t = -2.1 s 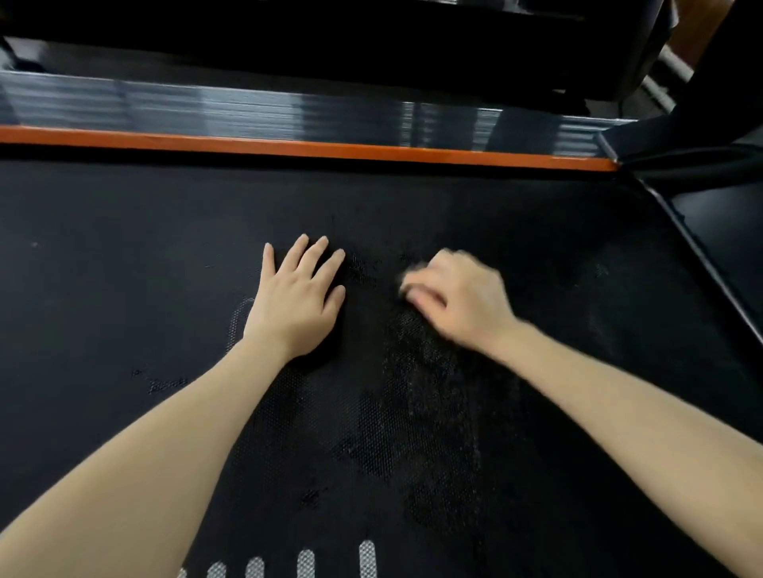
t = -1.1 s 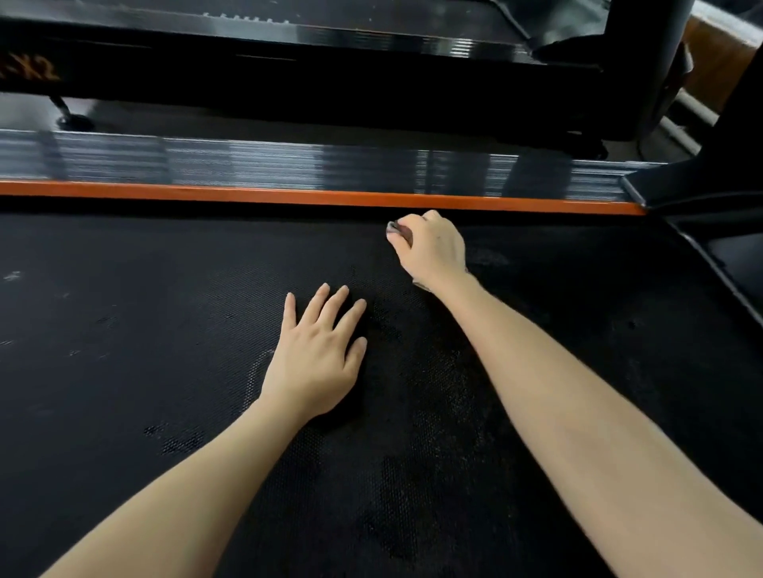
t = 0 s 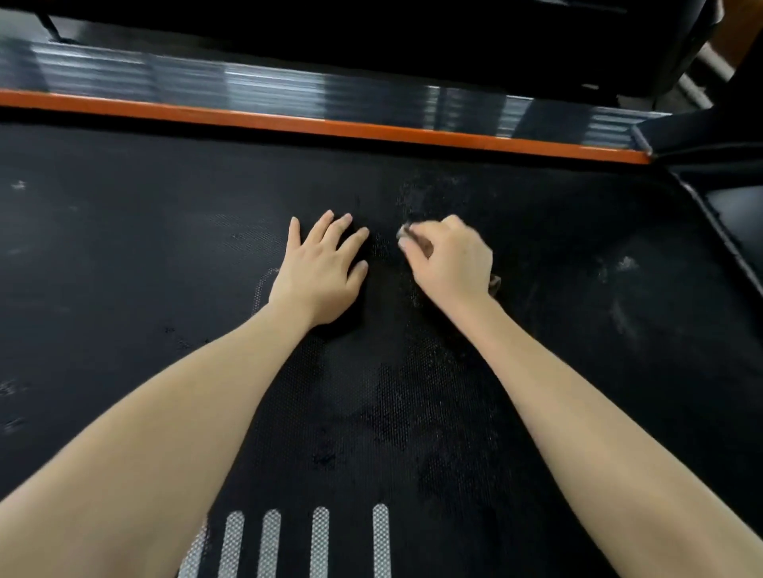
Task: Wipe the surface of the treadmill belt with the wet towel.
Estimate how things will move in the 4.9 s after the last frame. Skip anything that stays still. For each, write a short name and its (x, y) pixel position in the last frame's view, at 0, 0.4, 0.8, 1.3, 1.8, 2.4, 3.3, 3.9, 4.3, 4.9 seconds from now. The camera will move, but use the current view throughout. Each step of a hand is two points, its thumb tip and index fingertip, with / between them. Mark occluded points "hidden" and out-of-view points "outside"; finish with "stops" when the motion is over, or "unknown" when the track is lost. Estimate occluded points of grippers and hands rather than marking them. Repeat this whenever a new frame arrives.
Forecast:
small dark brown towel with grey trim: (418, 241) (438, 411) (413, 436) (502, 538) (496, 433) (378, 311) (257, 401) (275, 286) (302, 377) (402, 224)
left hand: (363, 259)/(363, 224) (361, 258)/(359, 225) (225, 416)/(239, 360) (215, 411)/(229, 363) (207, 420)/(230, 367) (205, 412)/(226, 367) (214, 276)/(229, 243) (208, 273)/(216, 232) (206, 271)/(216, 231) (225, 226)/(231, 192)
right hand: (403, 234)/(410, 228) (418, 414)/(422, 395) (386, 436)/(390, 417) (473, 526)/(468, 509) (480, 420)/(484, 409) (361, 305)/(381, 301) (219, 415)/(232, 398) (251, 275)/(264, 276) (284, 384)/(291, 374) (388, 207)/(396, 209)

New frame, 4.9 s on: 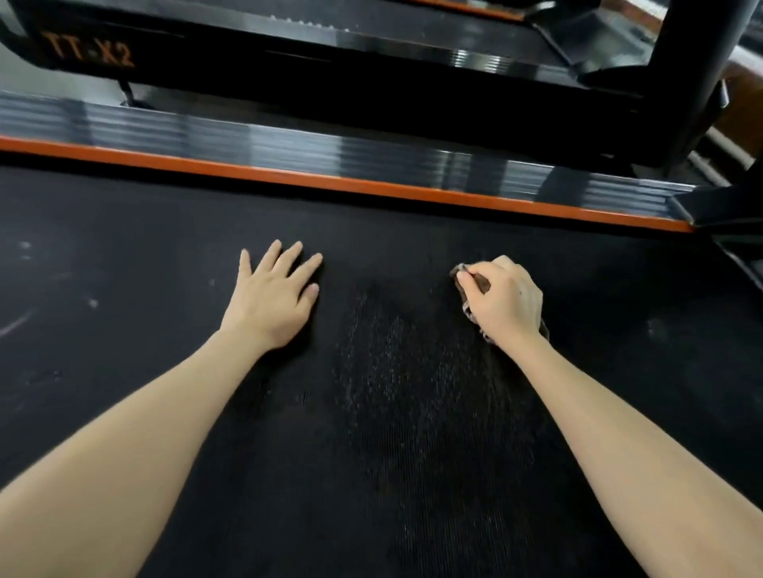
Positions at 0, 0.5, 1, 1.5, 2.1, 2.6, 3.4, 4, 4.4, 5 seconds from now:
small dark brown towel with grey trim: (475, 282) (406, 284) (463, 228) (383, 220) (432, 223) (381, 373) outside (341, 576) (344, 399) (294, 349)
left hand: (313, 280)/(316, 248) (313, 279)/(316, 249) (312, 284)/(318, 251) (314, 284)/(317, 253) (310, 278)/(316, 250) (305, 279)/(315, 249) (221, 444)/(233, 390) (158, 504)/(191, 424) (162, 497)/(191, 422) (138, 461)/(157, 399)
right hand: (464, 267)/(466, 268) (393, 276)/(393, 271) (452, 220)/(461, 222) (381, 217)/(384, 216) (429, 213)/(430, 212) (366, 359)/(361, 351) outside/(392, 561) outside/(309, 556) (315, 396)/(321, 382) (268, 354)/(278, 340)

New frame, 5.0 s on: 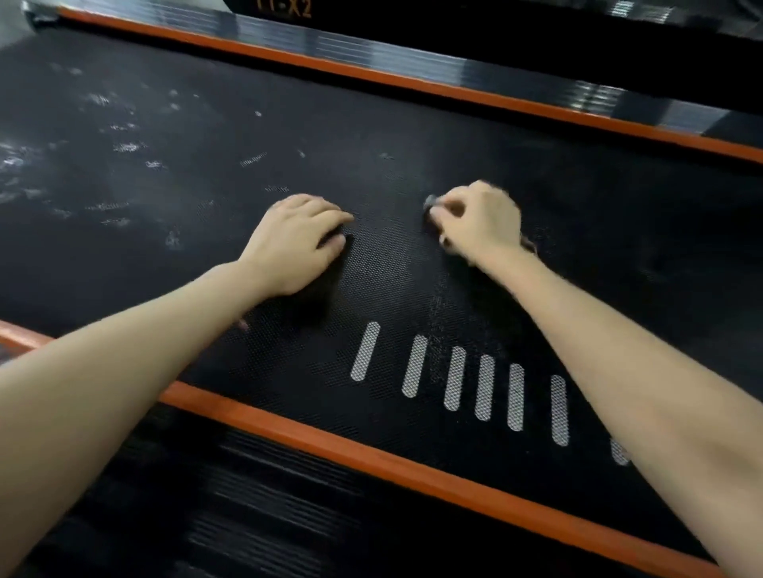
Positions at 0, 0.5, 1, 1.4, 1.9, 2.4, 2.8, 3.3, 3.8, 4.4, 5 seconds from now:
small dark brown towel with grey trim: (447, 209) (448, 207) (504, 206) (509, 190) (522, 157) (530, 141) (446, 128) (412, 114) (438, 170) (454, 261) (426, 371)
left hand: (348, 236)/(348, 217) (363, 175)/(369, 156) (361, 172)/(367, 157) (374, 159)/(379, 139) (372, 154)/(378, 142) (372, 154)/(371, 137) (370, 154)/(372, 138) (371, 152)/(373, 136) (369, 158)/(372, 135) (365, 158)/(366, 134) (296, 237)/(322, 218)
right hand: (429, 204)/(433, 202) (435, 198)/(439, 203) (499, 192)/(510, 195) (502, 176)/(508, 179) (512, 145)/(516, 153) (526, 128)/(531, 138) (441, 121)/(448, 123) (402, 106)/(411, 101) (423, 160)/(428, 159) (441, 244)/(445, 240) (405, 366)/(409, 360)

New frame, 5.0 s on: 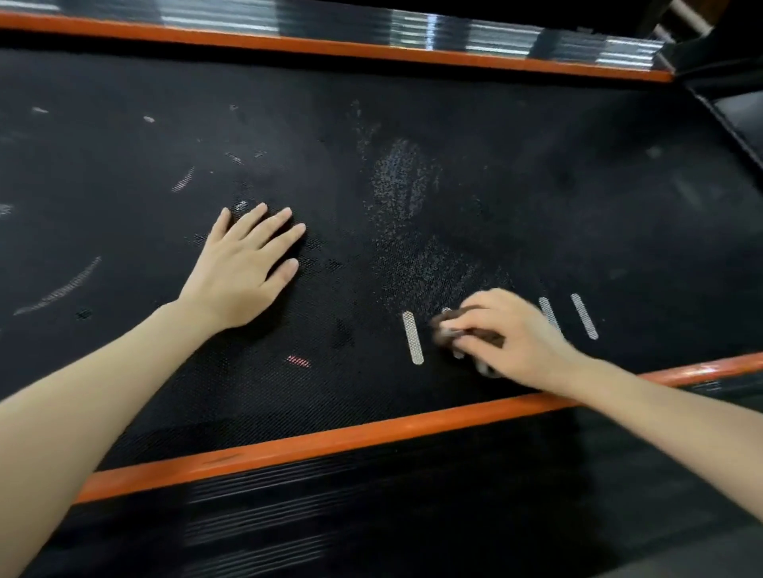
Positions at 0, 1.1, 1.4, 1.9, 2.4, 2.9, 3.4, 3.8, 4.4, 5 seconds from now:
small dark brown towel with grey trim: (467, 333) (326, 372) (298, 328) (290, 294) (322, 201) (382, 161) (327, 123) (243, 165) (299, 127) (299, 107)
left hand: (296, 258)/(298, 226) (219, 268)/(214, 235) (206, 302)/(200, 261) (200, 279)/(194, 254) (151, 172)/(142, 150) (160, 144)/(165, 124) (166, 145)/(178, 129) (165, 145)/(177, 129) (166, 144)/(180, 128) (165, 112)/(168, 88)
right hand: (453, 336)/(445, 329) (304, 396)/(300, 388) (277, 337)/(279, 330) (269, 293)/(273, 286) (310, 193)/(317, 201) (376, 147)/(388, 156) (315, 115)/(321, 120) (225, 155)/(228, 157) (288, 117)/(297, 120) (287, 97)/(296, 103)

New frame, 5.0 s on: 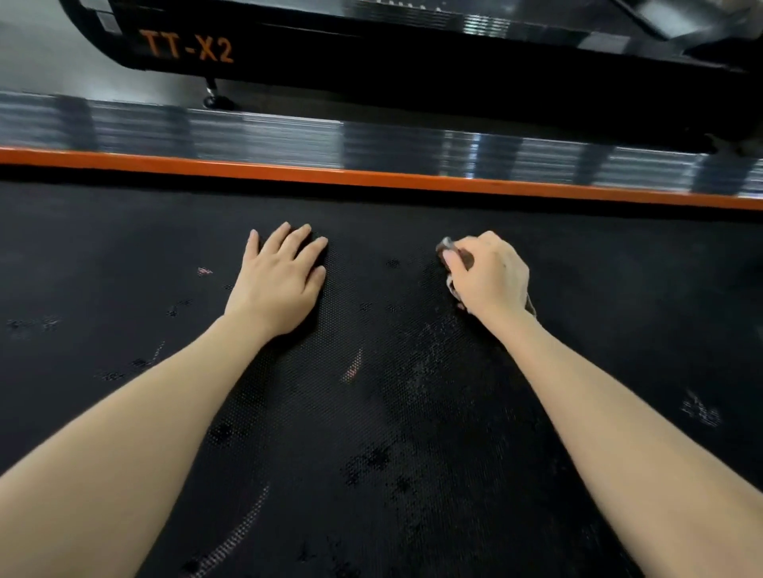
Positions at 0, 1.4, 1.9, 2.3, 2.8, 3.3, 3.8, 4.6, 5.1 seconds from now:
small dark brown towel with grey trim: (459, 256) (415, 206) (355, 362) (315, 433) (344, 434) (363, 327) outside outside outside
left hand: (321, 264)/(322, 234) (322, 266)/(323, 236) (315, 264)/(321, 235) (315, 259)/(321, 232) (316, 260)/(321, 233) (288, 282)/(299, 256) (189, 522)/(213, 426) (132, 506)/(146, 444) (103, 449)/(122, 390)
right hand: (451, 248)/(453, 249) (416, 198)/(421, 198) (338, 366)/(335, 353) (300, 433)/(302, 420) (327, 432)/(331, 422) (354, 319)/(357, 314) outside/(451, 565) outside outside

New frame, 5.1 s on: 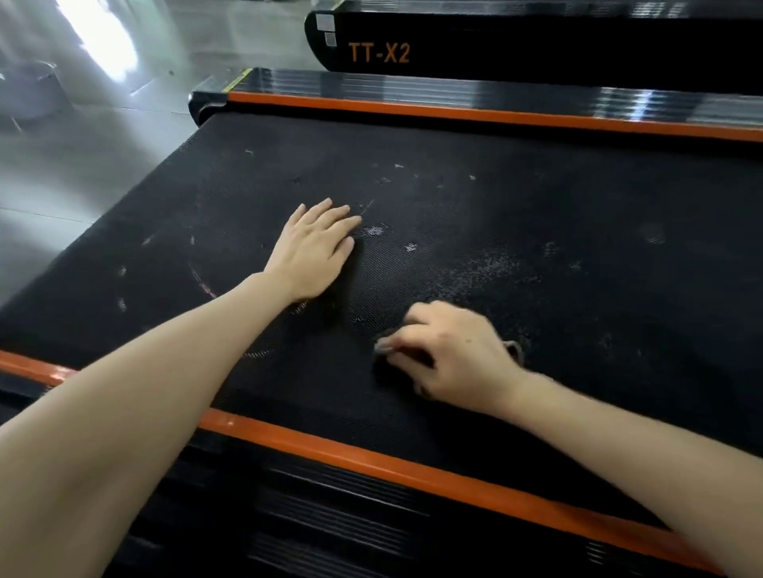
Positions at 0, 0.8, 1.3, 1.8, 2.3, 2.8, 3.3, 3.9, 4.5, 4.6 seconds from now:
small dark brown towel with grey trim: (408, 354) (420, 280) (481, 238) (499, 164) (510, 164) (489, 164) (526, 138) (474, 128) (410, 173) (432, 149)
left hand: (349, 234)/(358, 210) (336, 234)/(342, 217) (365, 181)/(372, 168) (378, 176)/(381, 164) (378, 175)/(379, 167) (378, 175)/(380, 167) (378, 178)/(379, 169) (377, 179)/(378, 172) (374, 174)/(379, 162) (369, 174)/(374, 153)
right hand: (385, 357)/(384, 354) (417, 270)/(419, 281) (476, 229)/(480, 231) (491, 154)/(494, 162) (502, 154)/(507, 163) (481, 157)/(486, 169) (526, 129)/(536, 142) (466, 116)/(485, 120) (400, 164)/(406, 169) (421, 140)/(429, 147)

